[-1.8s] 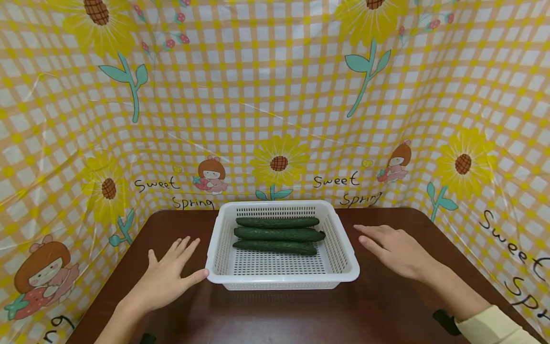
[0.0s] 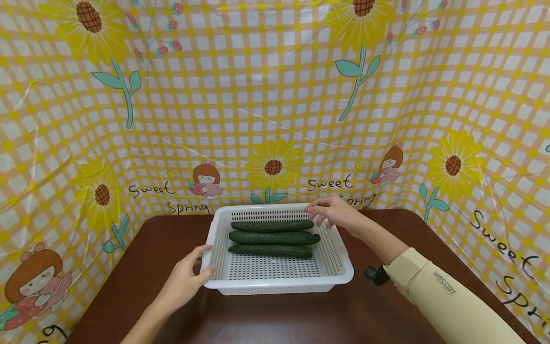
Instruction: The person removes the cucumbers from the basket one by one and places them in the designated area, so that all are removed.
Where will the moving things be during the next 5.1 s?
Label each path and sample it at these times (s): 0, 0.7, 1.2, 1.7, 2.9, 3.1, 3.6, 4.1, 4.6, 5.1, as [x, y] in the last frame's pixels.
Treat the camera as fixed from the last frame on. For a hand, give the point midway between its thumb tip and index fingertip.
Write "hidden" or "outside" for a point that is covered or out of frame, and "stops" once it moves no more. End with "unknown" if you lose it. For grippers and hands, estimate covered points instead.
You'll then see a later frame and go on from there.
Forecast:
right hand: [320, 208] [303, 207] [298, 211] [300, 214] [301, 224] [300, 225] [301, 225] [299, 228] stops

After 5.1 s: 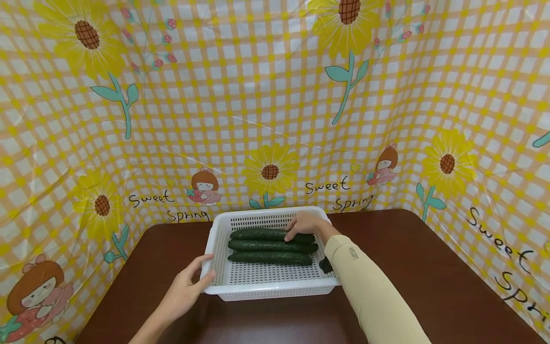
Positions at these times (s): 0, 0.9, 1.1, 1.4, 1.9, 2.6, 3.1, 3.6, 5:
dark green cucumber: [272, 234] [272, 234] [272, 234] [272, 235] [272, 235] [273, 228] [276, 224] [280, 220] [328, 199]
right hand: [299, 234] [298, 233] [299, 233] [299, 233] [298, 233] [300, 228] [302, 223] [307, 218] [352, 200]

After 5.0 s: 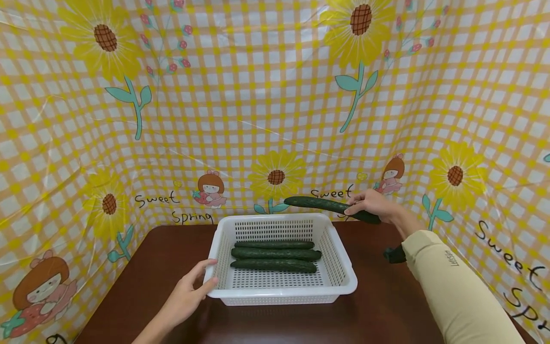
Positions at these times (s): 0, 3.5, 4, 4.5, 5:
dark green cucumber: [333, 205] hidden [418, 250] stops

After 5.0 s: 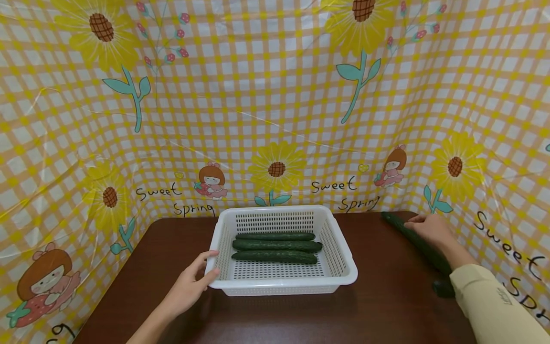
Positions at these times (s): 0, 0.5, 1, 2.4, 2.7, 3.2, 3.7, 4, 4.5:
right hand: [419, 222] [397, 211] [375, 205] [315, 209] [307, 211] [302, 216] [299, 224] [299, 228] [302, 234]

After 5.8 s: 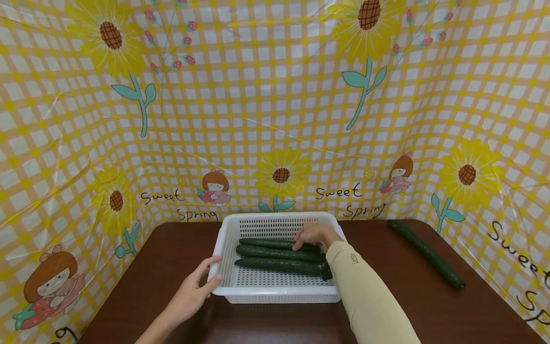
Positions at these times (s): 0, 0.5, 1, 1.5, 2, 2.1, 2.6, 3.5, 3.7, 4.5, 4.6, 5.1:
dark green cucumber: [279, 244] [279, 244] [279, 245] [280, 243] [280, 244] [280, 244] [281, 245] [289, 230] [291, 224] [317, 209] [323, 207] [348, 205]
right hand: [307, 244] [307, 244] [307, 247] [308, 242] [306, 242] [305, 242] [305, 243] [313, 226] [316, 221] [342, 207] [347, 206] [371, 206]

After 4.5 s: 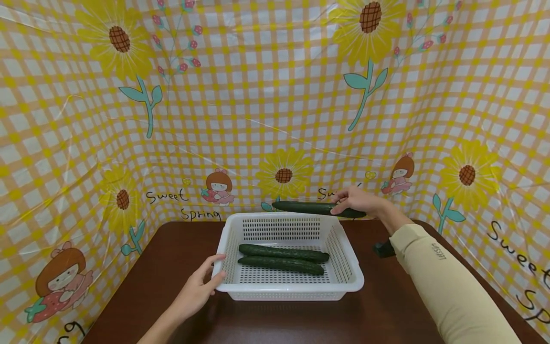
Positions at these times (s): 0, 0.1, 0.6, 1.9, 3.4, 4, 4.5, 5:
dark green cucumber: [319, 208] [325, 206] [349, 205] [396, 229] [406, 246] [409, 247] stops
right hand: [343, 207] [349, 205] [372, 206] [412, 232] [421, 250] [423, 255] [422, 247] [410, 235]

